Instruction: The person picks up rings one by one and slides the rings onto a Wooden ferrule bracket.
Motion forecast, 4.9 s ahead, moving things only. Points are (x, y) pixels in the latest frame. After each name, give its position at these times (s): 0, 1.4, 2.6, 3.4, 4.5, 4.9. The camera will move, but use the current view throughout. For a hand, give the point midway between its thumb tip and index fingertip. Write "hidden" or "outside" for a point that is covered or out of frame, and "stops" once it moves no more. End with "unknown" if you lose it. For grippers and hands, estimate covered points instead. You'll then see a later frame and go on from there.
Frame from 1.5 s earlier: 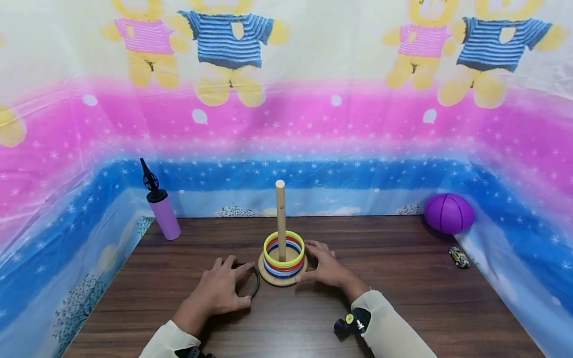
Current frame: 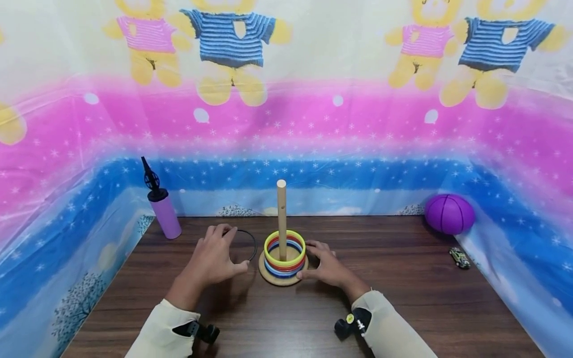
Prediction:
thin black ring: (236, 249) (244, 197) (273, 184) (280, 210) (286, 235) (287, 241)
left hand: (239, 241) (244, 195) (273, 183) (278, 206) (284, 231) (284, 237)

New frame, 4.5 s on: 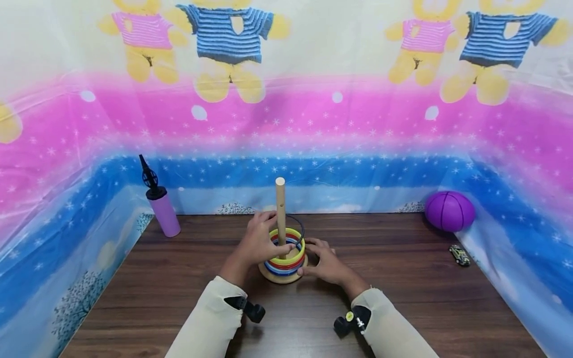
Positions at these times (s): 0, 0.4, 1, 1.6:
thin black ring: (285, 233) (286, 239) (287, 244) (287, 245)

